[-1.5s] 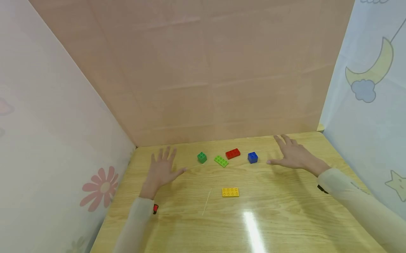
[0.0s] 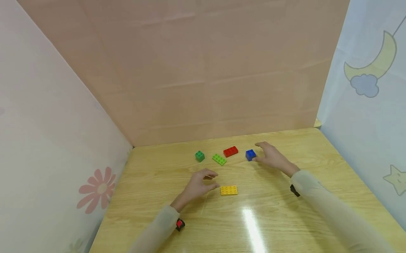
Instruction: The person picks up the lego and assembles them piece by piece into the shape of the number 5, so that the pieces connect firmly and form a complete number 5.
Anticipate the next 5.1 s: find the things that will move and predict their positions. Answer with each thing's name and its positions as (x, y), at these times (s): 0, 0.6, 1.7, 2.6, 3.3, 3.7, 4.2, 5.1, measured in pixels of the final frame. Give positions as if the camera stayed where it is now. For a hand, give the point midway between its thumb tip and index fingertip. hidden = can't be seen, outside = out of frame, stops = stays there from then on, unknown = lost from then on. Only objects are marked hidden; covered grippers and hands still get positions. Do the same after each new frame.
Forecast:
blue square lego brick: (251, 155) (251, 155) (251, 156) (244, 160) (241, 171) (237, 177) (235, 183) (234, 186)
left hand: (221, 183) (227, 188) (231, 193) stops
right hand: (259, 152) (255, 154) (256, 155) (251, 161) (247, 173) (243, 179) (241, 186) (240, 189)

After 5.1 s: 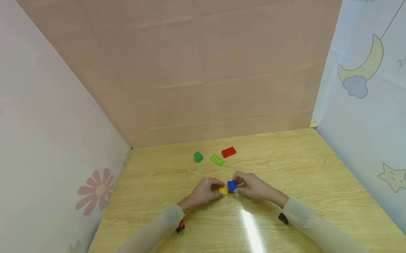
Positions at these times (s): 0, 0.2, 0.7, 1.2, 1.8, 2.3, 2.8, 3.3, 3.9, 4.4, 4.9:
right hand: (238, 190) (238, 190) (237, 191) (237, 192) (238, 192) (238, 192) (238, 192) (238, 192) (237, 192) (235, 181) (238, 165)

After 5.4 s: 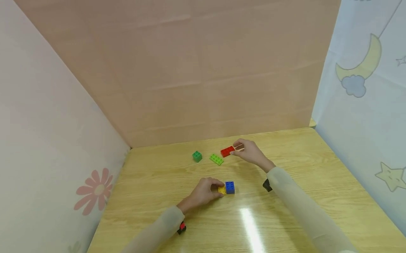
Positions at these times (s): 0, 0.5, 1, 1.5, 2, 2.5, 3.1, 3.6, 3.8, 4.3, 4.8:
red flat lego brick: (228, 151) (228, 151) (228, 151) (228, 151) (228, 150) (226, 149) (225, 160) (226, 170) (225, 176) (226, 184) (226, 183)
right hand: (236, 150) (233, 150) (233, 150) (233, 151) (236, 151) (234, 150) (233, 161) (235, 173) (234, 179) (234, 187) (234, 188)

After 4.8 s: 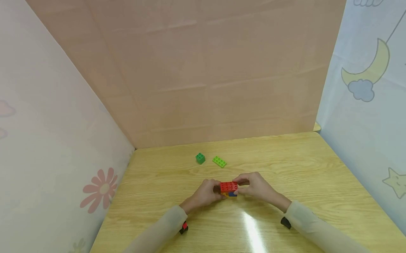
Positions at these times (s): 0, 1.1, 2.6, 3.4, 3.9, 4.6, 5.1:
left hand: (230, 197) (230, 196) (230, 197) (230, 197) (231, 196) (231, 196) (221, 184)

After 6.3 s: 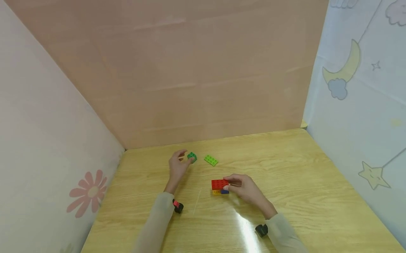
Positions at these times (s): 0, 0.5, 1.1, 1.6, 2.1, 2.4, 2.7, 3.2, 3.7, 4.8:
dark green square lego brick: (192, 157) (192, 157) (191, 157) (192, 157) (192, 157) (194, 158) (199, 159) (205, 164) (210, 171) (214, 180)
left hand: (193, 155) (192, 155) (193, 158) (194, 158) (195, 159) (197, 159) (202, 161) (207, 165) (214, 173) (219, 182)

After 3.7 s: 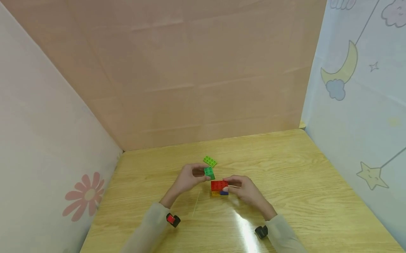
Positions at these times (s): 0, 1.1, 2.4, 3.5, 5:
dark green square lego brick: (209, 173) (214, 181) stops
left hand: (213, 175) (219, 184) (218, 184) (220, 181) (214, 167)

